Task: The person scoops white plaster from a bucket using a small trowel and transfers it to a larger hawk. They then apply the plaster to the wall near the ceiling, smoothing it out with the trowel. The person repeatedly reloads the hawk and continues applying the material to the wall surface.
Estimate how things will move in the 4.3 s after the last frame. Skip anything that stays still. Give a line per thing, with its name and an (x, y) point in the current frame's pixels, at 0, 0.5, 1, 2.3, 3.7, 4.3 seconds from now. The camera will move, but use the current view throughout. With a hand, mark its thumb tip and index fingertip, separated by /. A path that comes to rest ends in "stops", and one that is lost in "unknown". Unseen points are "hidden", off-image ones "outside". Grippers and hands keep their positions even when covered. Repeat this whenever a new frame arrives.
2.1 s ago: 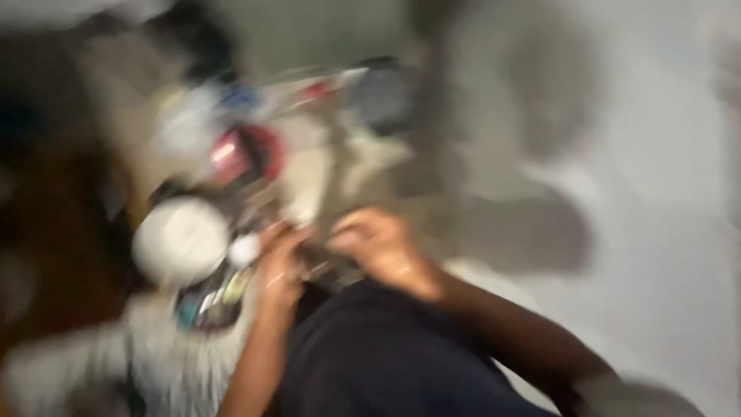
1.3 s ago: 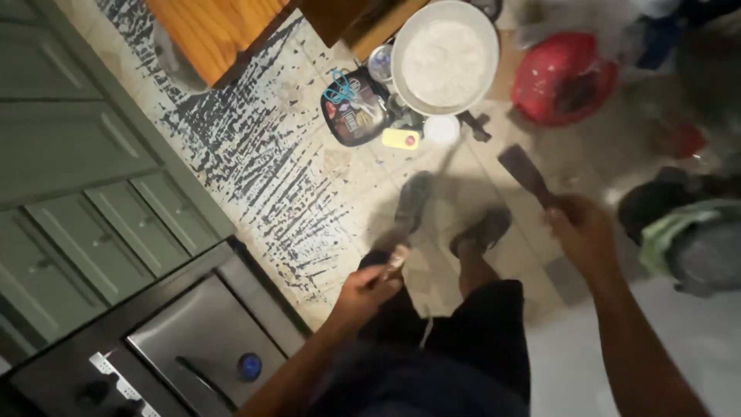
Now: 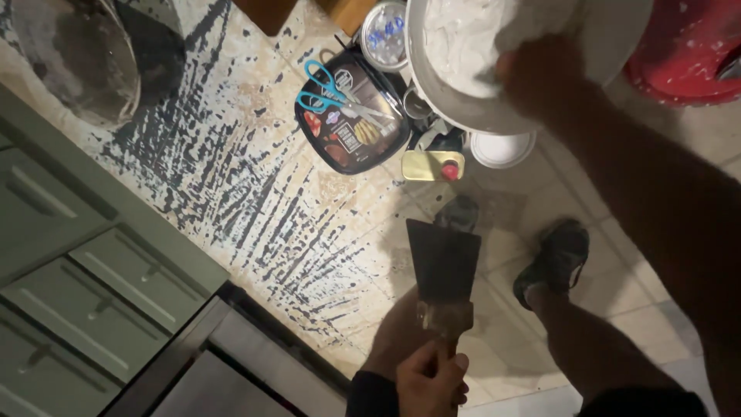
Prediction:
wide taping knife with brown handle: (443, 295) (459, 291) (470, 286) (473, 283) (468, 280) (464, 276)
narrow putty knife: (494, 74) (539, 73) (535, 52) (509, 90) (500, 99) (493, 92)
left hand: (460, 354)/(454, 366) (472, 348)/(470, 354) (482, 340)/(485, 341) (483, 334)/(484, 347) (474, 330)/(474, 345) (460, 328)/(461, 335)
right hand: (492, 87)/(509, 82) (557, 73)/(565, 79) (524, 93)/(542, 82) (514, 89)/(530, 80) (517, 97)/(507, 98) (510, 91)/(498, 88)

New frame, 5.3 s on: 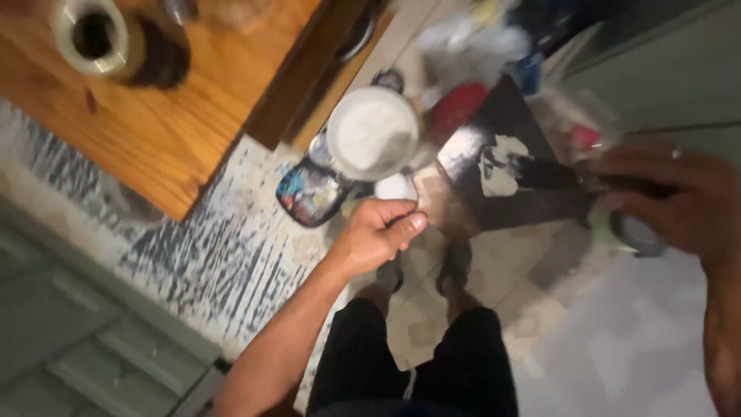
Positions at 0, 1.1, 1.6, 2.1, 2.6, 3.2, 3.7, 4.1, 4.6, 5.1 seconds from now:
wide taping knife with brown handle: (486, 176) outside outside outside outside outside outside outside outside outside
narrow putty knife: (579, 177) outside outside outside outside outside outside outside outside outside
left hand: (420, 219)/(419, 229) outside outside outside outside outside outside outside outside outside
right hand: (595, 193)/(593, 161) outside outside outside outside outside outside outside outside outside

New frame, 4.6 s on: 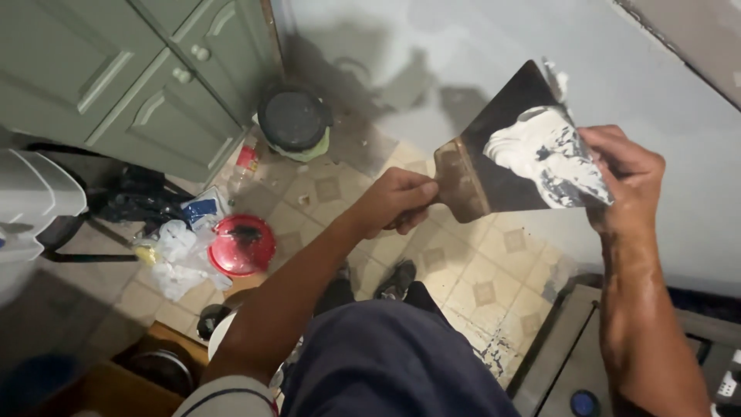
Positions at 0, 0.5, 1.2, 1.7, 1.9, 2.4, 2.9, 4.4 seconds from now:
wide taping knife with brown handle: (509, 156) (511, 150) (470, 122) (463, 137) (456, 134) (451, 124) (447, 121) (425, 121)
narrow putty knife: (579, 133) (596, 171) (640, 150) (538, 174) (548, 157) (506, 143) (521, 129) (481, 150)
left hand: (437, 188)/(420, 214) (443, 184)/(428, 209) (418, 171)/(402, 192) (428, 186)/(417, 198) (424, 185)/(414, 207) (425, 174)/(425, 196) (424, 176)/(426, 177) (401, 178)/(398, 203)
right hand: (586, 158)/(585, 131) (606, 196)/(604, 170) (642, 185)/(648, 162) (550, 196)/(553, 171) (561, 184)/(557, 166) (507, 173)/(525, 149) (528, 149)/(533, 133) (512, 162)/(489, 179)

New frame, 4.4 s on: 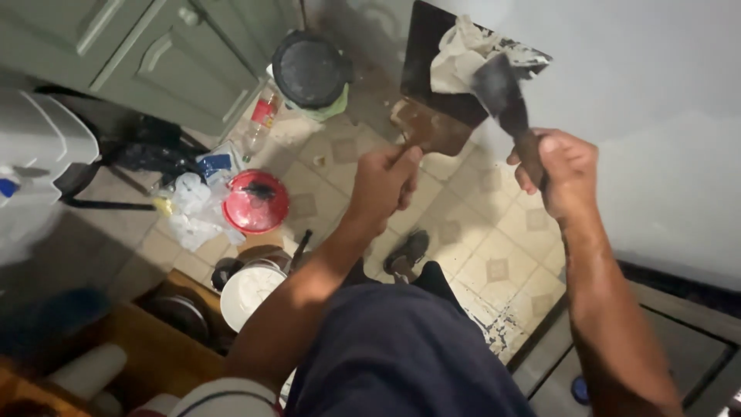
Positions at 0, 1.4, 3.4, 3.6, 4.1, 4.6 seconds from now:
wide taping knife with brown handle: (452, 87) (363, 155) (396, 153) (398, 136) (422, 119) (472, 75)
narrow putty knife: (515, 125) (444, 181) (445, 155) (452, 153) (522, 144) (602, 123)
left hand: (418, 152)/(411, 181) (369, 182)/(369, 187) (388, 182)/(389, 192) (389, 173)/(386, 187) (401, 172)/(404, 179) (438, 142)/(437, 153)
right hand: (550, 143)/(519, 160) (450, 187)/(448, 186) (458, 167)/(457, 158) (463, 157)/(462, 155) (530, 165)/(535, 147) (618, 152)/(610, 135)

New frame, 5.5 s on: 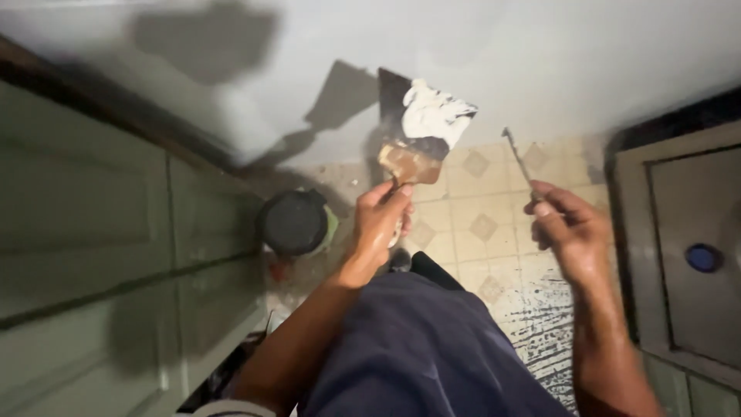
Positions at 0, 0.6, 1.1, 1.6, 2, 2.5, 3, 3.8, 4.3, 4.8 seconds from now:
wide taping knife with brown handle: (417, 133) (437, 139) (401, 136) (387, 131) (392, 126) (394, 124) (318, 171) (324, 158) (349, 129) (373, 134)
narrow putty knife: (526, 176) (524, 152) (460, 168) (454, 164) (456, 162) (486, 103) (455, 39) (459, 28) (431, 134) (433, 143)
left hand: (409, 188)/(409, 193) (423, 196)/(427, 193) (388, 187)/(394, 185) (367, 180)/(369, 173) (372, 174)/(374, 179) (369, 173)/(370, 175) (301, 215)/(302, 221) (306, 202)/(305, 210) (330, 181)/(331, 174) (352, 185)/(355, 173)
right hand: (540, 204)/(536, 186) (544, 170)/(536, 158) (466, 163)/(463, 172) (463, 154)/(451, 170) (470, 157)/(453, 168) (479, 129)/(476, 114) (442, 66)/(456, 52) (446, 53)/(460, 42) (444, 139)/(431, 133) (444, 139)/(436, 148)

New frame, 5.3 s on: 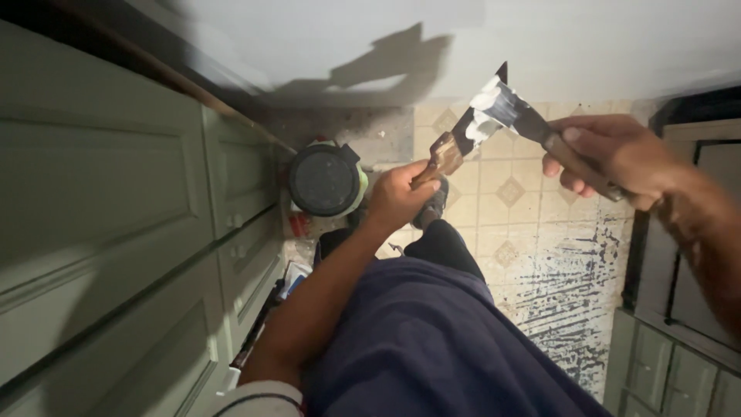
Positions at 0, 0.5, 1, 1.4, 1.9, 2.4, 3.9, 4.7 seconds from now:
wide taping knife with brown handle: (465, 127) (401, 142) (377, 151) (377, 146) (413, 135) stops
narrow putty knife: (550, 140) (574, 26) outside outside (648, 80) outside (704, 1) (662, 2)
left hand: (436, 184)/(435, 168) (380, 197)/(371, 185) (366, 207)/(355, 194) (367, 200)/(354, 188) (391, 187)/(393, 177) (392, 185)/(395, 176) (388, 189)/(382, 194) (389, 190)/(385, 194)
right hand: (571, 134)/(548, 138) (546, 59)/(569, 37) (548, 24)/(574, 10) (543, 30)/(571, 17) (644, 100)/(655, 77) outside (699, 17)/outside (664, 14)/outside

